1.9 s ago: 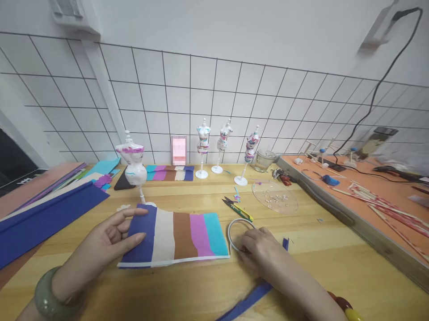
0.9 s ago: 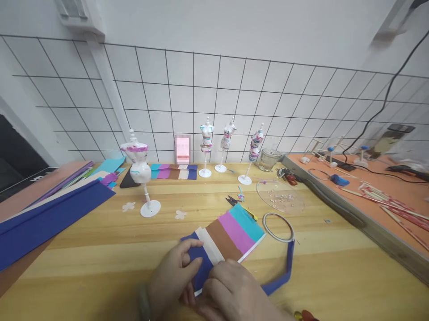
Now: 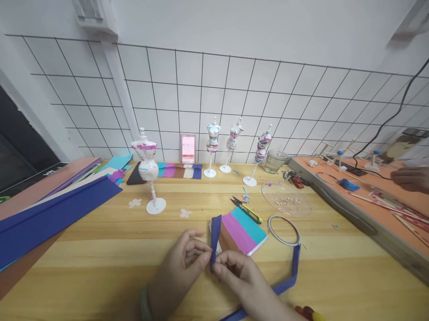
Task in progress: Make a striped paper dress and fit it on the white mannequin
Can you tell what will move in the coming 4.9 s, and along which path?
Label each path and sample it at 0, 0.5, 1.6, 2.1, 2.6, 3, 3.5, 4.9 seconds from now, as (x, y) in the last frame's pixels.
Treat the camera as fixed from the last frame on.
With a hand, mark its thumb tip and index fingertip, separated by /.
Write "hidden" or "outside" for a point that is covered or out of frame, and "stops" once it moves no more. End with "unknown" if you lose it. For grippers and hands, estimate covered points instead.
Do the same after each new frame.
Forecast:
left hand: (210, 253)/(206, 237) (212, 265)/(222, 275) (207, 264)/(214, 275) (207, 263)/(214, 276) unknown
right hand: (212, 265)/(215, 278) (215, 260)/(213, 269) (216, 259)/(215, 270) (215, 262)/(215, 270) (214, 261)/(215, 271) (213, 266)/(213, 276) (213, 266)/(213, 276) (213, 266)/(215, 279)

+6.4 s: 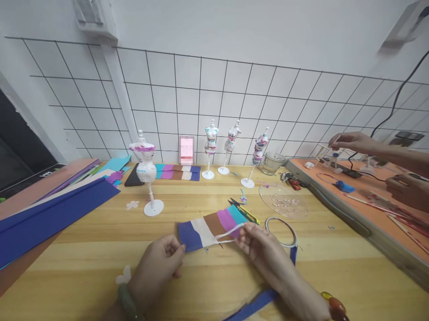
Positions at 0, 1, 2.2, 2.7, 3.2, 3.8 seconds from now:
striped crepe paper sheet: (212, 227) (207, 231) (210, 239) stops
white tape backing strip: (229, 233) (207, 237) hidden hidden hidden hidden
left hand: (186, 245)/(179, 259) (172, 258)/(168, 267) (164, 267)/(165, 271) (166, 269)/(175, 269) (166, 277)/(174, 277) (163, 272)/(170, 275)
right hand: (246, 225)/(245, 229) (207, 242)/(206, 251) (322, 227)/(320, 212) unknown

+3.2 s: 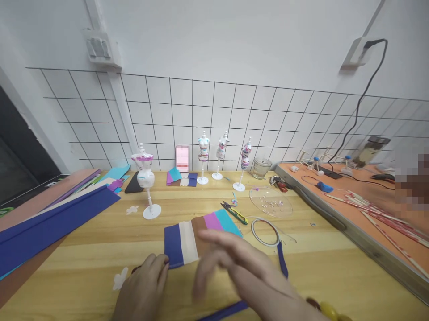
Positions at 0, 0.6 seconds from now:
right hand: (219, 273)/(204, 250) (217, 268)/(212, 242)

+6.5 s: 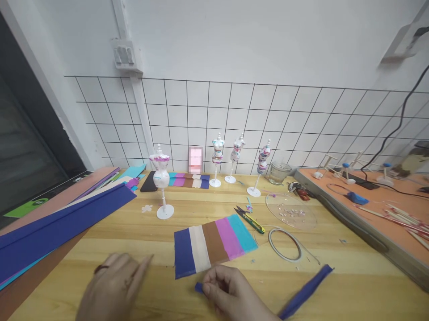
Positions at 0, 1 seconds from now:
dark blue paper strip: (295, 302) (218, 270)
left hand: (146, 262)/(144, 279) (176, 269)/(176, 275)
right hand: (199, 284)/(205, 292) (235, 268)/(244, 279)

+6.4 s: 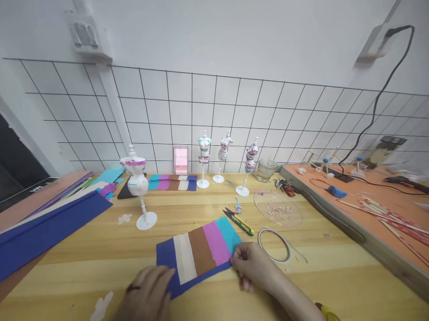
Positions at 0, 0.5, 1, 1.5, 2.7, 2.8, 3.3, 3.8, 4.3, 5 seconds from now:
striped crepe paper sheet: (200, 251) (200, 251) (200, 251) (200, 251) (205, 253) (203, 253) (197, 263) (194, 277) (187, 273) (187, 273)
dark blue paper strip: (211, 273) (216, 272) (227, 266) (237, 262) (226, 272) (226, 270) (225, 282) (227, 299) (241, 291) (238, 288)
right hand: (233, 264)/(235, 265) (233, 264)/(234, 264) (231, 263)/(235, 266) (245, 265)/(257, 271) (247, 264)/(252, 266) (247, 264)/(251, 266) (252, 274)/(255, 278) (255, 295)/(255, 293) (248, 261)/(252, 272) (246, 275)/(263, 298)

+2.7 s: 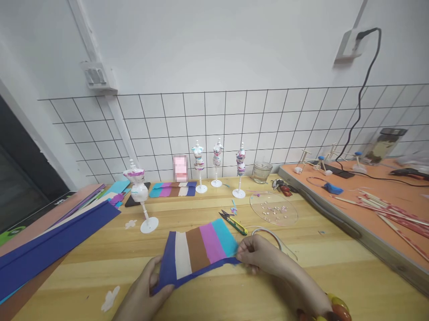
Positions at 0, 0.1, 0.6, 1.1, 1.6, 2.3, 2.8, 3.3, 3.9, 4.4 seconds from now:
striped crepe paper sheet: (198, 251) (197, 251) (192, 261) (189, 273) (183, 269) stops
dark blue paper strip: (214, 266) (215, 265) (214, 276) (215, 291) (229, 283) (225, 280) (226, 280) (229, 279) (229, 279) (226, 284)
left hand: (176, 279)/(170, 260) (172, 280)/(166, 256) (151, 283)/(148, 261) unknown
right hand: (236, 259)/(241, 261) (237, 260)/(240, 262) (241, 268)/(243, 273) (243, 287)/(242, 286) (238, 257)/(241, 268) (233, 268)/(248, 289) (244, 279)/(244, 282) (241, 272)/(245, 281) (241, 270)/(246, 280) (229, 278)/(229, 236)

